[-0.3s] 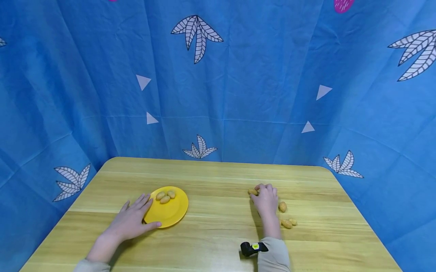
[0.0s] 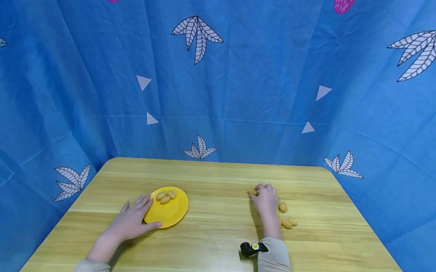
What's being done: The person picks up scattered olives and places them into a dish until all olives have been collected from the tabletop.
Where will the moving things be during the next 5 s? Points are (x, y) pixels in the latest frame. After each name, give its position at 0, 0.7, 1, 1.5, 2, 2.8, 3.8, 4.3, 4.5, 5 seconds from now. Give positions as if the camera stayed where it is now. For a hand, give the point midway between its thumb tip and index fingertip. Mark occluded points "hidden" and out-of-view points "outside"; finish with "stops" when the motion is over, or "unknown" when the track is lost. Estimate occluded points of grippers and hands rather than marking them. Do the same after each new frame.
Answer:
yellow-green olive: (253, 192) (246, 186) (240, 185) (227, 186) (213, 189) (189, 198) (167, 204) (163, 204) (161, 205) (157, 203)
right hand: (253, 191) (246, 185) (241, 185) (227, 186) (215, 189) (191, 198) (170, 204) (165, 205) (162, 205) (158, 203)

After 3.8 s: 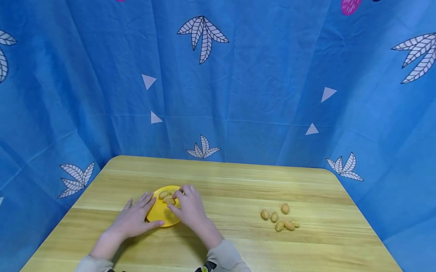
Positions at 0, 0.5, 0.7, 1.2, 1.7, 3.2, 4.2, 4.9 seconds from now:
yellow-green olive: (171, 202) (166, 202) (164, 203) (160, 201) stops
right hand: (173, 202) (168, 203) (166, 203) (162, 201) (160, 201) (165, 196) (189, 189) (207, 189)

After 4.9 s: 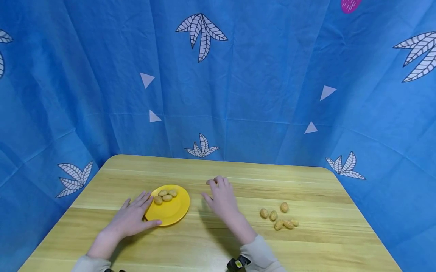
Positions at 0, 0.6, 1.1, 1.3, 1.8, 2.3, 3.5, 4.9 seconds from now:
yellow-green olive: (264, 213) (264, 213) hidden hidden hidden hidden (264, 214) (247, 209)
right hand: (206, 188) (221, 191) (234, 194) (241, 194) (255, 195) (262, 200) (265, 215) (249, 211)

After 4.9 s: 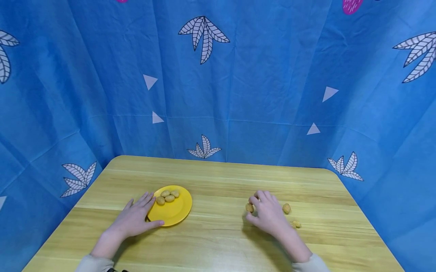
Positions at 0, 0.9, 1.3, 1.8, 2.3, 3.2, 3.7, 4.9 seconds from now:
yellow-green olive: (249, 208) (232, 201) (221, 200) (209, 197) (195, 198) (173, 208) (164, 207) (162, 209)
right hand: (252, 209) (234, 202) (224, 202) (212, 198) (198, 197) (176, 208) (167, 208) (165, 206)

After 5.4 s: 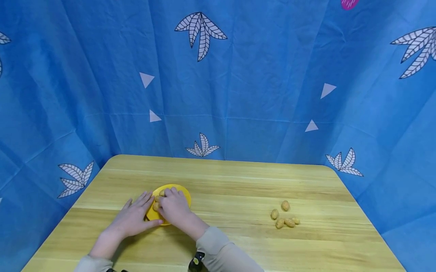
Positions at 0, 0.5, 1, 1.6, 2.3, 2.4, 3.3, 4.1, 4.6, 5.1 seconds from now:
right hand: (159, 203) (160, 204) (167, 203) (181, 199) (207, 193) (211, 193) (242, 197) (266, 203) (273, 211) (275, 214)

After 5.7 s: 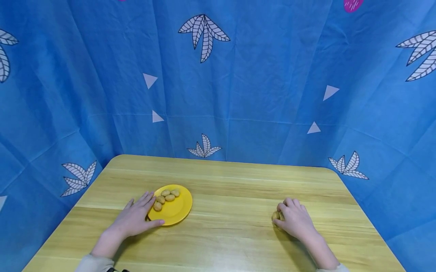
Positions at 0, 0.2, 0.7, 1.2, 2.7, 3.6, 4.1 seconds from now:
yellow-green olive: (276, 216) (275, 216) (266, 214) (256, 213) (219, 206) (196, 204) (184, 204)
right hand: (276, 216) (275, 216) (267, 213) (258, 212) (221, 207) (199, 205) (187, 203)

